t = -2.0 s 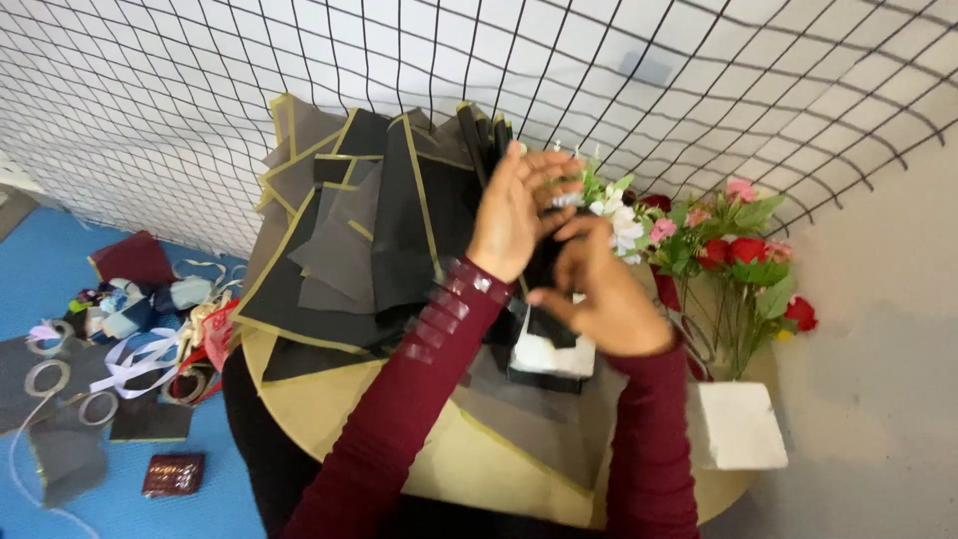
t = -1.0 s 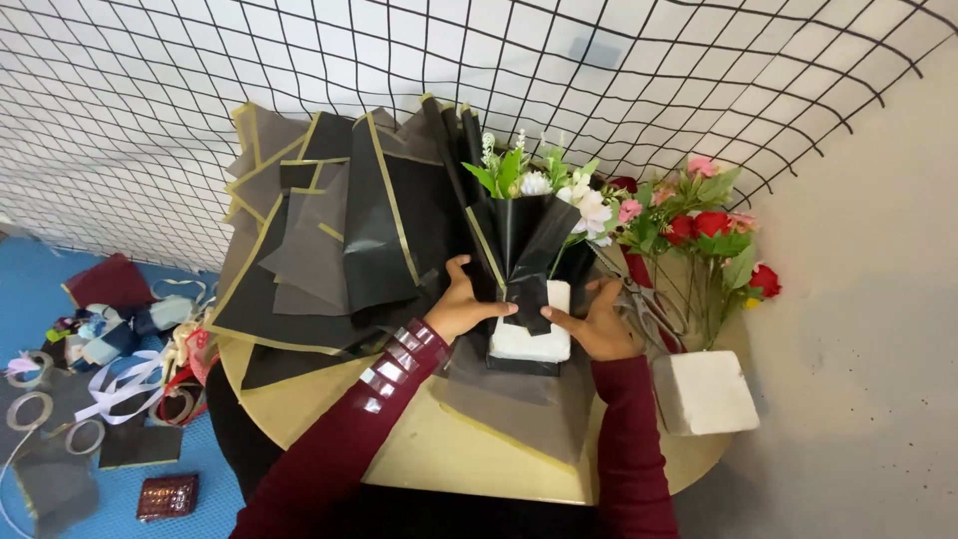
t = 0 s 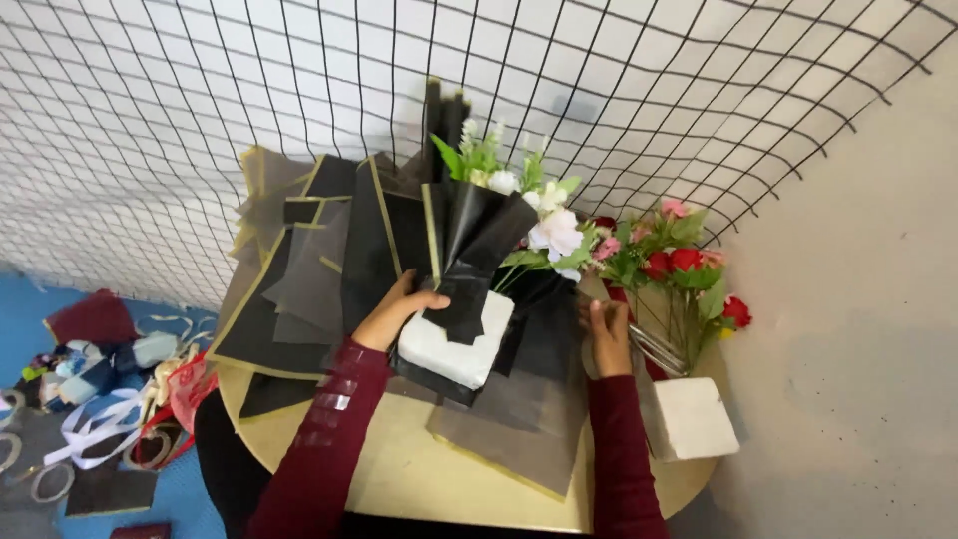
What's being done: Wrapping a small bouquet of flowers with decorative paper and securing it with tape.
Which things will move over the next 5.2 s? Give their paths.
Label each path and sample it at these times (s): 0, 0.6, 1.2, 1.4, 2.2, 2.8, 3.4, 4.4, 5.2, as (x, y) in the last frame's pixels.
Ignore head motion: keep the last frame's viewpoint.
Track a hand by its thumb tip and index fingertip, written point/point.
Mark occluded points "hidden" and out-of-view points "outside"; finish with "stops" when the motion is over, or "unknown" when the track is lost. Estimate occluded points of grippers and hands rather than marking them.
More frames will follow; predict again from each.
white flower bouquet in black wrap on foam base: (482, 240) (540, 268) (540, 276) (512, 285) (590, 284) (568, 291) (564, 280) stops
large folded black gold-edged wrapping sheet: (382, 243) (382, 243) (382, 243) (382, 243) (382, 243) (382, 243) (359, 235) (361, 246) (416, 241)
gray translucent paper pieces: (310, 277) (310, 277) (310, 277) (310, 277) (310, 277) (310, 277) (310, 277) (310, 277) (415, 249)
left hand: (468, 303)/(425, 268) (491, 348)/(477, 267) (484, 314)/(500, 295) (482, 223)/(498, 205) (448, 286)/(437, 256) (396, 322)/(387, 276) (382, 277)/(389, 259) (368, 290)/(362, 254) (336, 263)/(319, 265)
right hand: (596, 299)/(598, 307) (510, 357)/(528, 298) (531, 361)/(541, 319) (516, 369)/(521, 314) (596, 343)/(591, 342) (585, 337)/(632, 338) (444, 322)/(451, 306) (440, 328)/(428, 319) (435, 256)/(451, 249)

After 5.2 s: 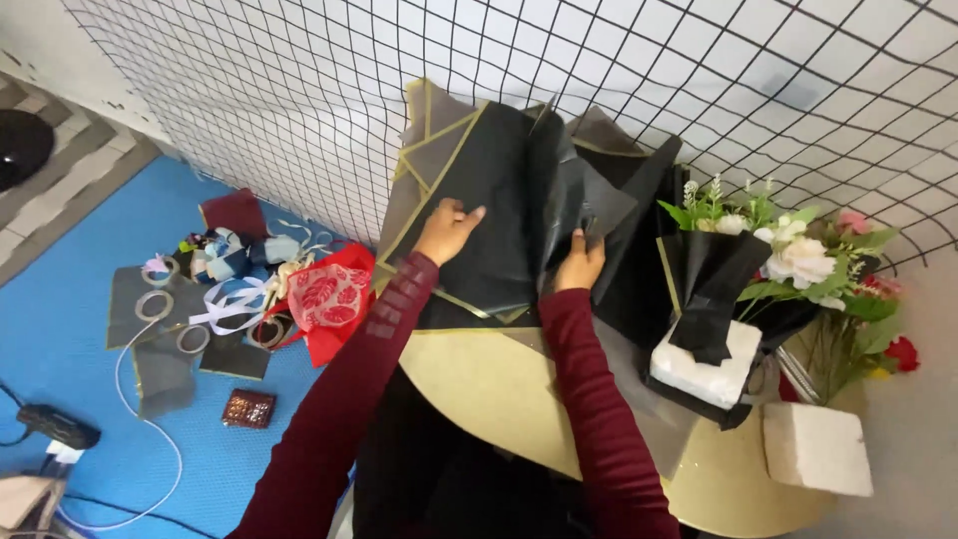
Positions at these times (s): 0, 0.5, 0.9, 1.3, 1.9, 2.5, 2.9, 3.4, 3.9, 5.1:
white flower bouquet in black wrap on foam base: (718, 281) (718, 281) (718, 281) (718, 281) (718, 281) (751, 235) (773, 194) stops
small black gold-edged wrapping sheet: (494, 187) (475, 171) (440, 134) (567, 251) (743, 348) (708, 331) (652, 318) (721, 305) (712, 242) (754, 222)
large folded black gold-edged wrapping sheet: (576, 202) (557, 187) (564, 202) (550, 190) (526, 171) stops
gray translucent paper pieces: (563, 210) (526, 206) (502, 206) (491, 213) (473, 224) (473, 224) hidden hidden hidden hidden
left hand: (483, 209)/(461, 207) (504, 204)/(487, 163) (421, 111)/(424, 111) (510, 193)/(498, 204) (667, 278)/(652, 289) (664, 308)/(632, 265) (594, 263)/(591, 257) (714, 263)/(736, 228) (678, 157)/(655, 151) (723, 205)/(704, 139)
right hand: (578, 221)/(592, 217) (503, 248)/(531, 231) (490, 269)/(512, 232) (632, 290)/(653, 255) (833, 378)/(814, 364) (726, 365)/(730, 351) (727, 329)/(727, 329) (768, 273)/(775, 273) (761, 267)/(748, 237) (766, 249)/(776, 234)

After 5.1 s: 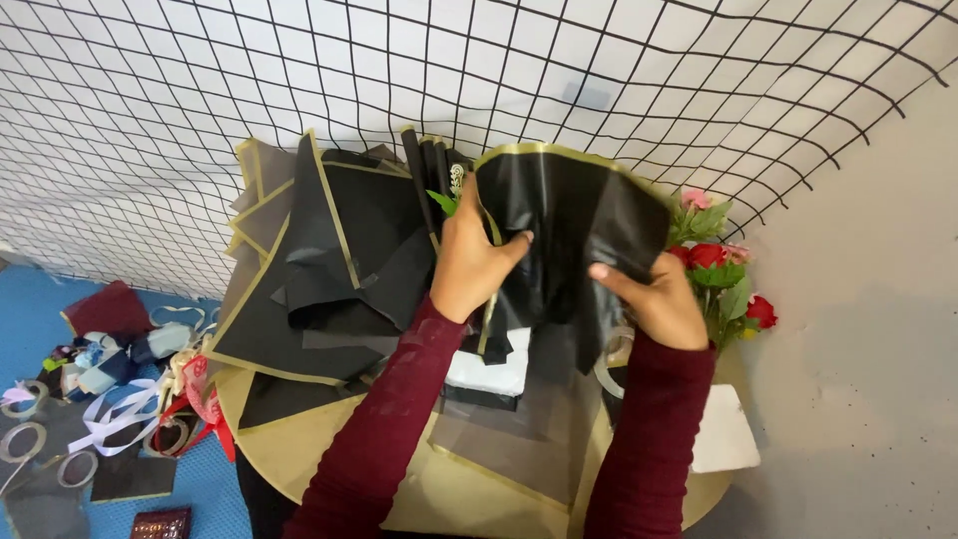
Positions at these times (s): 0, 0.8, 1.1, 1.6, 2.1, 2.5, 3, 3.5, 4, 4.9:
small black gold-edged wrapping sheet: (566, 243) (565, 248) (537, 228) (568, 228) (571, 216) (595, 217) (593, 218) (594, 254) (568, 219) (522, 295)
left hand: (532, 233)/(499, 170) (523, 229)/(499, 182) (539, 214)/(514, 174) (550, 235)/(539, 161) (529, 225)/(539, 209) (559, 239)/(577, 208) (573, 256)/(554, 262) (560, 280)/(538, 282) (544, 259)/(554, 243) (472, 291)/(463, 282)
right hand: (584, 267)/(591, 249) (628, 224)/(616, 217) (554, 278)/(565, 231) (576, 235)/(601, 204) (573, 233)/(592, 209) (600, 216)/(615, 208) (626, 215)/(685, 203) (651, 217)/(660, 216) (720, 227)/(707, 247) (530, 326)/(536, 320)

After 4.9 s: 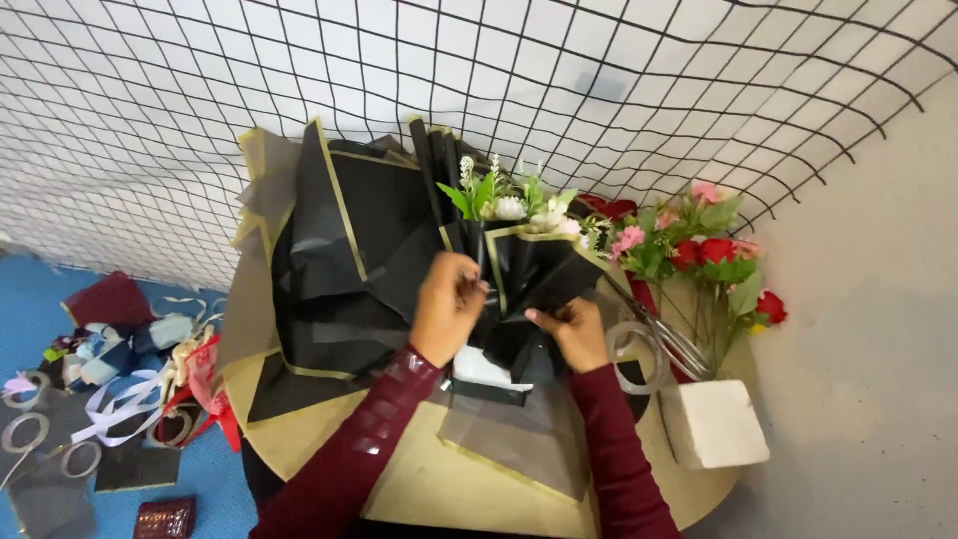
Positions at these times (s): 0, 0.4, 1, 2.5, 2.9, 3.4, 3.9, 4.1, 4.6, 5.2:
clear tape strip: hidden hidden hidden hidden hidden (462, 414) (496, 409) (554, 334) (494, 319) (496, 309)
left hand: (482, 283)/(474, 274) (484, 302)/(479, 281) (499, 326)/(500, 318) (490, 330)/(497, 316) (514, 354)/(522, 329) (514, 332)/(494, 331) (533, 384)/(521, 347) (526, 351)/(522, 329) (534, 380)/(522, 343) (530, 377)/(525, 344)
right hand: (538, 319)/(544, 313) (538, 316)/(545, 310) (518, 306)/(549, 312) (507, 329)/(507, 301) (522, 338)/(527, 286) (462, 404)/(456, 399) (495, 405)/(491, 401) (564, 324)/(557, 313) (497, 318)/(501, 305) (504, 312)/(505, 299)

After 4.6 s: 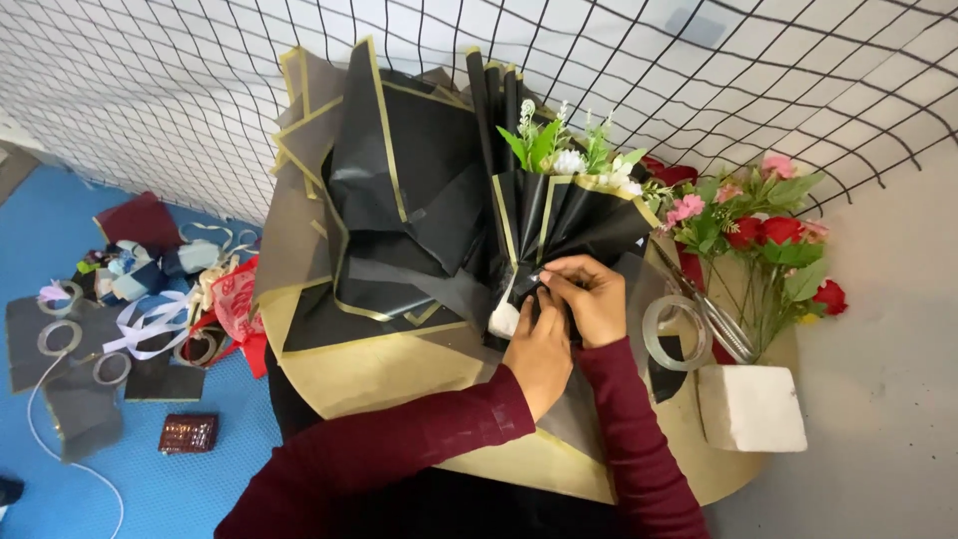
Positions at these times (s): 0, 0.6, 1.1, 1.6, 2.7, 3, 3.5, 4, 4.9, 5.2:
right hand: (539, 277)/(544, 264) (546, 272)/(549, 258) (538, 274)/(540, 261) (526, 284)/(537, 263) (555, 256)/(568, 266) (542, 263)/(545, 264) (531, 283)/(541, 265) (548, 274)/(537, 268) (538, 292)/(520, 297) (552, 287)/(523, 277)

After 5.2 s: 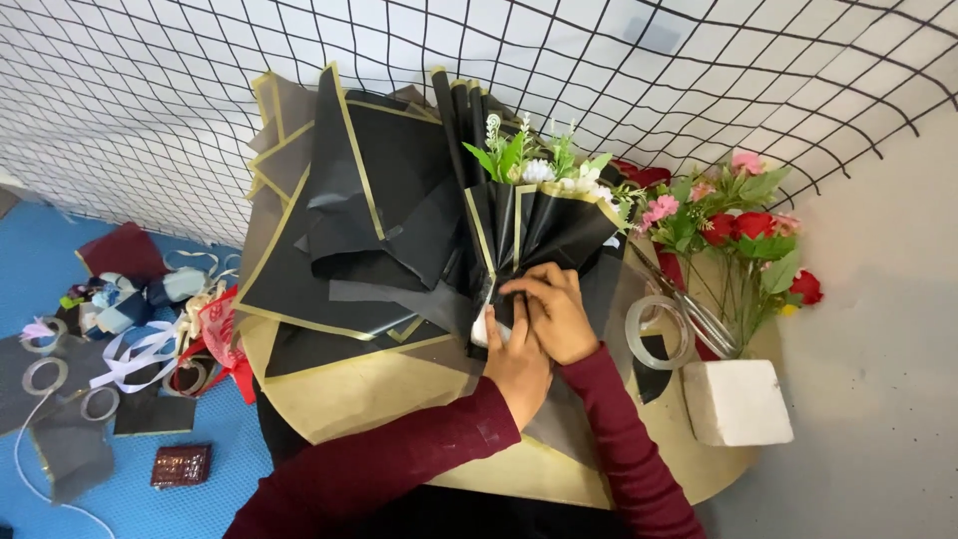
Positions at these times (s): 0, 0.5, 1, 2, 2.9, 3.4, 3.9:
clear tape strip: hidden hidden (505, 339) (560, 285) (550, 282) stops
left hand: (549, 365)/(551, 318) (560, 349)/(538, 303) (541, 306)/(539, 288) (534, 303)/(542, 281) (529, 305)/(540, 276) (531, 307)/(539, 278) (532, 306)/(538, 292)
right hand: (533, 295)/(503, 287) (559, 290)/(537, 271) (502, 340)/(491, 325) (573, 290)/(576, 281) (554, 285)/(569, 279) (553, 284)/(563, 277) (551, 284)/(560, 277)

